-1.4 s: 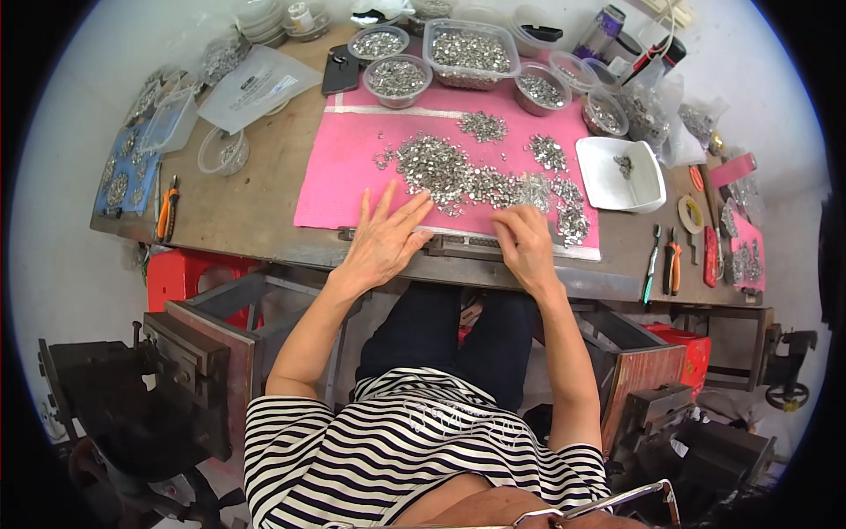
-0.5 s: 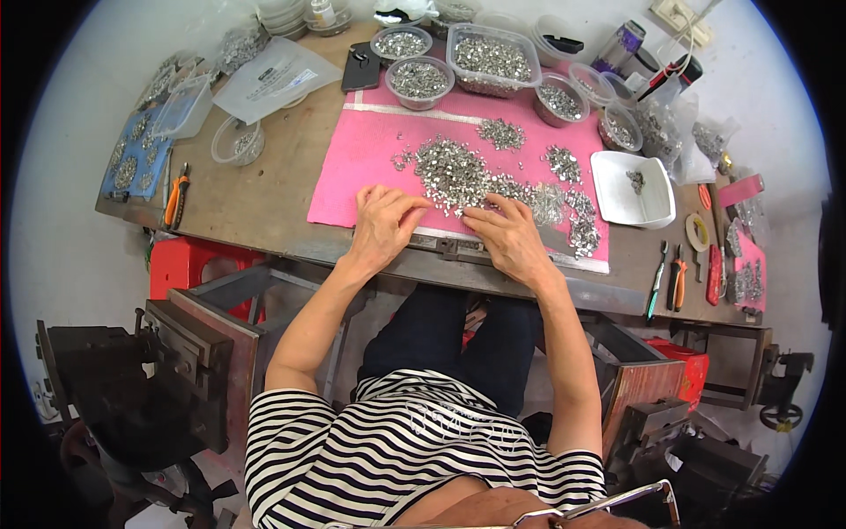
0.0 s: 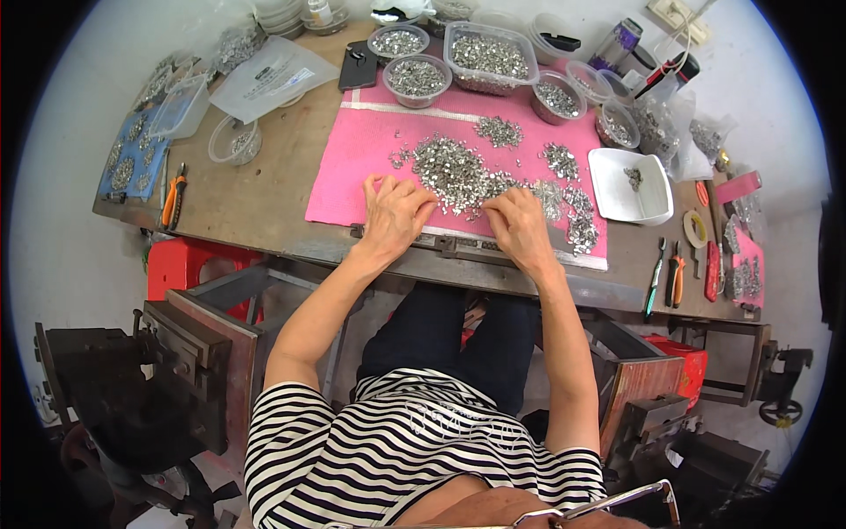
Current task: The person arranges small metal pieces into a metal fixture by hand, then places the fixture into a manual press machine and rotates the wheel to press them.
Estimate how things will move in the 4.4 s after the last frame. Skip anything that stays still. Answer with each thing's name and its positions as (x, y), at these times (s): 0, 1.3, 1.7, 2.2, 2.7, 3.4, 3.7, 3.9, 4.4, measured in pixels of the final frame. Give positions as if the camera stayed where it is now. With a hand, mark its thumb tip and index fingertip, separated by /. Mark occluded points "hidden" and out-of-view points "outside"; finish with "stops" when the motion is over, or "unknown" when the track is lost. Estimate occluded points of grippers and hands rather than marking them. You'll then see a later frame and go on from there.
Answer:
left hand: (431, 204)/(429, 199) (479, 248)/(480, 242) (430, 211)/(439, 189) (437, 208)/(439, 203) (443, 209)/(440, 203) (435, 205)/(437, 202) (477, 238)/(477, 234) (488, 249)/(487, 242) (481, 244)/(481, 237)
right hand: (489, 213)/(484, 207) (495, 250)/(500, 247) (497, 248)/(495, 243) (469, 207)/(465, 202) (473, 206)/(474, 203) (500, 226)/(497, 222) (506, 235)/(509, 231) (502, 251)/(506, 246) (507, 251)/(507, 246)

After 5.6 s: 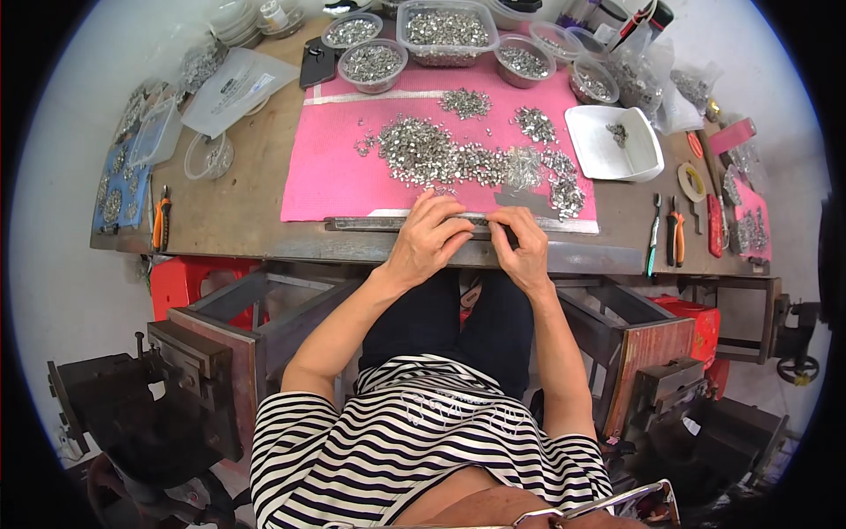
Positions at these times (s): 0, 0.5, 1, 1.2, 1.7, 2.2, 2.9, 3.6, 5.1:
left hand: (464, 234)/(466, 224) (468, 223)/(467, 217) (469, 220)/(467, 205) (417, 192)/(418, 178) (404, 184)/(403, 178) (414, 186)/(413, 182) (474, 226)/(477, 219) (405, 195)/(403, 192) (451, 209)/(448, 204)
right hand: (494, 224)/(493, 216) (494, 225)/(493, 218) (489, 223)/(490, 215) (480, 224)/(485, 215) (423, 195)/(425, 190) (459, 191)/(462, 188) (489, 201)/(492, 200) (495, 230)/(495, 224) (497, 226)/(498, 221)

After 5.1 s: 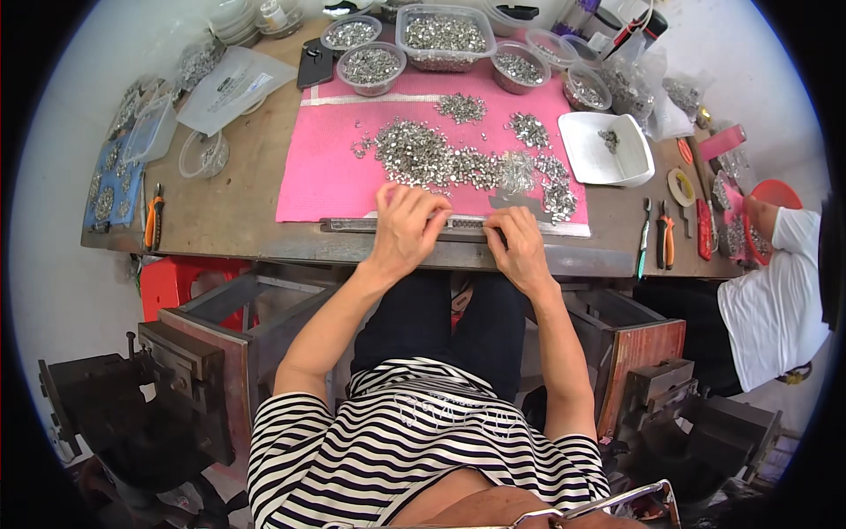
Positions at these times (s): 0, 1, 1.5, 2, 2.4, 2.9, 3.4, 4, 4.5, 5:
left hand: (446, 211)/(442, 206) (448, 223)/(456, 203) (449, 194)/(453, 190) (454, 194)/(454, 188) (455, 194)/(454, 189) (450, 225)/(448, 218) (454, 225)/(453, 215) (463, 229)/(456, 211) (459, 211)/(462, 194) (450, 214)/(455, 203)
right hand: (491, 229)/(491, 224) (491, 216)/(480, 200) (486, 199)/(479, 192) (476, 197)/(477, 194) (471, 199)/(474, 194) (470, 226)/(471, 218) (481, 212)/(480, 204) (478, 207)/(479, 204) (486, 211)/(484, 203) (499, 204)/(497, 199)

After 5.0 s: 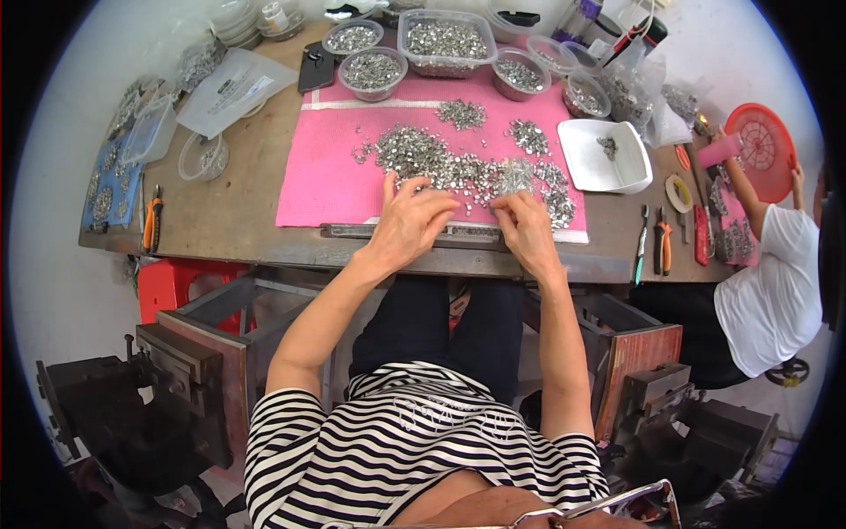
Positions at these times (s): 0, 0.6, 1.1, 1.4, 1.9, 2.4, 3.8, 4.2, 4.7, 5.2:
left hand: (449, 221)/(455, 210) (463, 205)/(461, 199) (466, 233)/(466, 225) (464, 228)/(464, 220) (482, 207)/(475, 202) (465, 209)/(466, 201) (476, 232)/(471, 226) stops
right hand: (498, 211)/(496, 206) (482, 215)/(487, 213) (485, 226)/(486, 224) (487, 226)/(487, 223) (492, 202)/(498, 199) (474, 200)/(482, 199) (481, 204)/(484, 201) (501, 218)/(503, 215) (483, 201)/(486, 198) (494, 229)/(498, 227)

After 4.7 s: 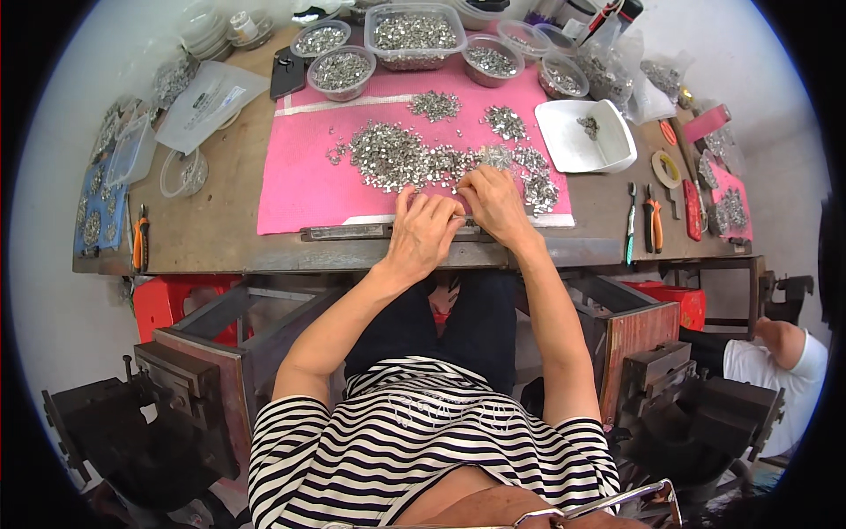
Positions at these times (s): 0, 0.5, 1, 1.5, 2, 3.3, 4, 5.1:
long hinged metal fixture: (400, 233) (400, 233) (398, 232) (408, 233) (460, 232) (456, 230) (459, 231) (441, 233)
left hand: (459, 222)/(457, 216) (461, 223)/(458, 214) (332, 246)/(316, 224) (359, 258)/(350, 227) (449, 240)/(454, 214) (451, 243)/(449, 208) (451, 242)/(450, 206) (346, 175)/(341, 159)
right hand: (464, 191)/(466, 188) (477, 219)/(480, 217) (475, 219)/(477, 212) (474, 219)/(478, 211) (503, 234)/(499, 224) (484, 226)/(487, 221) (477, 248)/(478, 228) (455, 120)/(467, 120)

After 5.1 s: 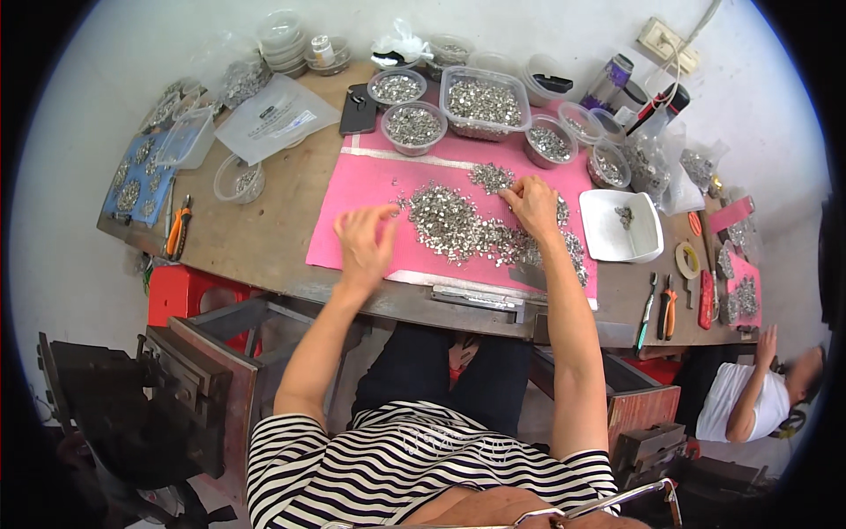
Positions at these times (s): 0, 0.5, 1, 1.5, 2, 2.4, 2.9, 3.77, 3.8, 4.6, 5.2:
left hand: (399, 226)/(397, 211) (388, 201)/(382, 201) (412, 257)/(407, 254) (413, 257)/(411, 254) (423, 262)/(423, 260) (460, 292)/(459, 288) (468, 295)/(468, 291) (447, 294)/(451, 275) (446, 294)/(450, 275) (442, 296)/(445, 279) (459, 305)/(462, 286)
right hand: (504, 192)/(515, 194) (510, 210)/(515, 209) (507, 299)/(512, 296) (506, 303)/(511, 301) (521, 296)/(522, 291) (524, 293)/(524, 289) (526, 292)/(525, 290) (521, 273)/(522, 270) (522, 267)/(523, 264) (509, 263)/(511, 260) (533, 274)/(535, 270)

